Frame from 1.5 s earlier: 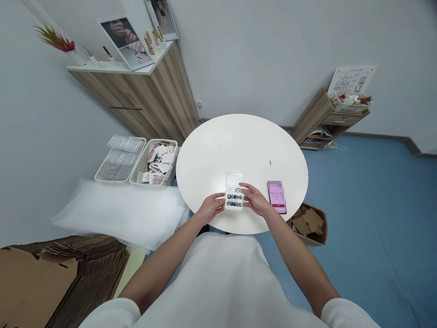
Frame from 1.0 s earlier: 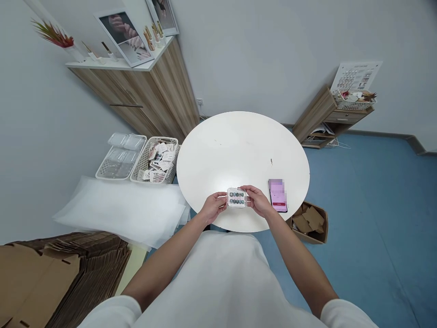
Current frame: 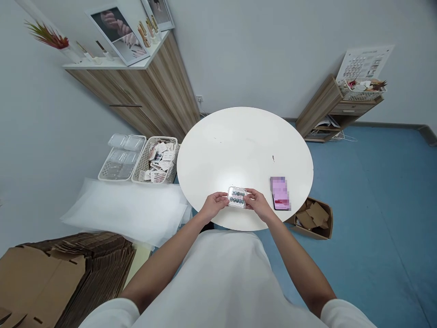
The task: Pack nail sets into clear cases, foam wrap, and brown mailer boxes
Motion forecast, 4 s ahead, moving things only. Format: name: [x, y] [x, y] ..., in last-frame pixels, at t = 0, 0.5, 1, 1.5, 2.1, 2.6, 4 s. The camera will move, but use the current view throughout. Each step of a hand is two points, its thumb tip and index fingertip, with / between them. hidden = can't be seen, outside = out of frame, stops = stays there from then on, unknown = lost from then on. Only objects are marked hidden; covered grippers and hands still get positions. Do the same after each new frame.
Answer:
clear plastic case of press-on nails: [237, 197] [235, 195] [215, 191] [193, 176] [191, 169] stops
white foam wrap sheet: [127, 210] [127, 210] [127, 210] [127, 210] [127, 210] [127, 210] [136, 207]
left hand: [230, 201]/[228, 196] [230, 202]/[227, 199] [209, 198]/[208, 194] [187, 181]/[187, 174] [186, 174]/[185, 168] [185, 176]/[181, 169] [155, 226]/[150, 216]
right hand: [244, 197]/[244, 191] [243, 195]/[244, 185] [219, 202]/[216, 190] [195, 184]/[195, 173] [192, 176]/[192, 166] [190, 179]/[193, 166] [149, 208]/[150, 197]

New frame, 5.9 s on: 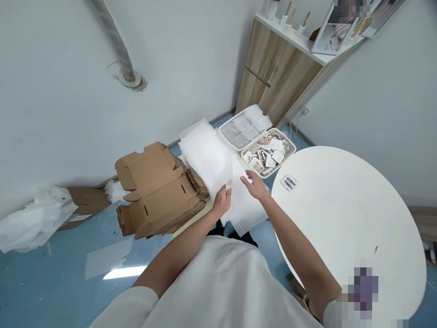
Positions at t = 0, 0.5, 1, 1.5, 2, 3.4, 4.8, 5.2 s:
clear plastic case of press-on nails: [290, 183] [290, 183] [290, 183] [290, 183] [290, 183] [290, 183] [331, 238] [329, 253]
white foam wrap sheet: [220, 169] [227, 172] [296, 209] [340, 260] [321, 236] [314, 228] stops
left hand: [231, 189]/[232, 181] [247, 204]/[239, 185] [282, 214]/[279, 196] [316, 247]/[327, 232] [305, 233]/[303, 212] [305, 236]/[309, 218] [322, 225]/[315, 227] [323, 244]/[312, 250]
right hand: [242, 176]/[245, 170] [252, 175]/[250, 178] [333, 239]/[326, 234] [391, 285]/[393, 270] [345, 258]/[351, 247] [320, 257]/[329, 242] [333, 254]/[329, 246] [325, 264]/[319, 255]

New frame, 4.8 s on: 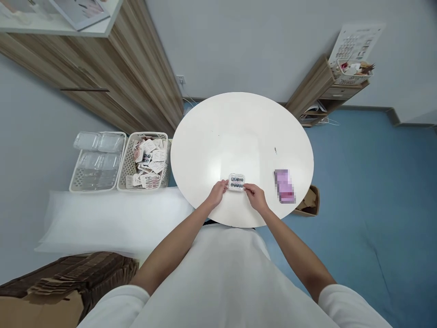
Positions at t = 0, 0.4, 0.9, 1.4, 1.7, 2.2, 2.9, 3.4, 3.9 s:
clear plastic case of press-on nails: [236, 182] [244, 193] [244, 195] [244, 195] [244, 195] [244, 195] [246, 196] hidden hidden
left hand: [223, 180]/[228, 182] [235, 192]/[236, 201] [234, 214]/[234, 207] [229, 207]/[232, 207] [230, 204]/[233, 205] [228, 199]/[231, 191] [238, 205]/[242, 198] [242, 212]/[243, 205] [241, 200]/[241, 196]
right hand: [247, 190]/[242, 187] [252, 200]/[246, 196] [248, 215]/[247, 211] [252, 207]/[249, 208] [249, 216]/[249, 208] [253, 197]/[252, 201] [252, 207]/[249, 198] [246, 212]/[245, 205] [249, 200]/[247, 195]

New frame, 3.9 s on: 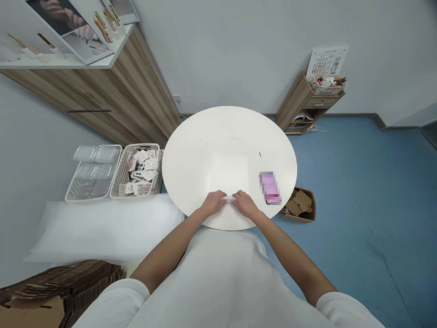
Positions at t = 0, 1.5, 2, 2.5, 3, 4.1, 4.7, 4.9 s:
white foam wrap sheet: [229, 182] [228, 191] [228, 190] [231, 189] [230, 189] [227, 187] [226, 189] [223, 190]
left hand: [226, 202]/[227, 198] [226, 212]/[231, 202] [215, 195]/[216, 194] [220, 196]/[221, 186] [229, 211]/[234, 195] [232, 215]/[236, 201] [226, 213]/[226, 202] [217, 204]/[206, 197]
right hand: [234, 202]/[232, 198] [234, 211]/[233, 205] [236, 193]/[237, 189] [249, 195]/[255, 188] [243, 189]/[254, 186] [236, 195]/[234, 190] [234, 202]/[232, 191] [234, 200]/[232, 189]

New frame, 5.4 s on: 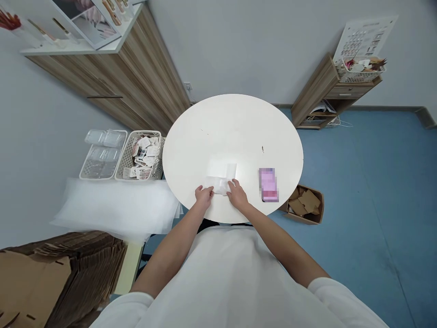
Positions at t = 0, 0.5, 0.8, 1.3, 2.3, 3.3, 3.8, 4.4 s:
left hand: [213, 186]/[204, 184] [212, 188]/[207, 191] [219, 191]/[215, 192] [220, 204]/[226, 196] [215, 200]/[223, 188] [217, 185]/[214, 184] [217, 184]/[214, 182] [213, 186]/[210, 183]
right hand: [229, 193]/[228, 182] [229, 194]/[228, 183] [224, 194]/[225, 184] [226, 188]/[226, 185] [221, 200]/[220, 187] [225, 191]/[232, 187] [228, 187]/[233, 182] [232, 190]/[234, 182]

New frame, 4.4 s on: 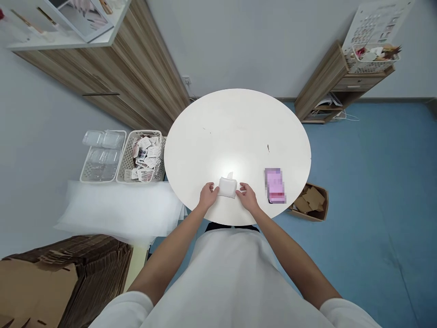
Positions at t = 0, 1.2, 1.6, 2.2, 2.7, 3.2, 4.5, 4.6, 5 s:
white foam wrap sheet: [227, 187] [183, 163] stops
flat brown cardboard mailer box: [36, 293] [36, 293] [36, 293] [36, 293] [36, 293] [35, 302] [23, 306] [31, 302] [41, 297]
left hand: [217, 187]/[214, 184] [176, 172]/[176, 166] [173, 171]/[174, 164] [172, 182]/[170, 176] [150, 252]/[150, 244] [56, 324]/[50, 319] outside outside outside
right hand: [237, 191]/[239, 183] [187, 169]/[189, 161] [185, 169]/[187, 160] [197, 178]/[200, 172] [166, 221]/[166, 219] [74, 276]/[64, 272] outside/[1, 297] [6, 311]/[11, 294] outside/[7, 287]

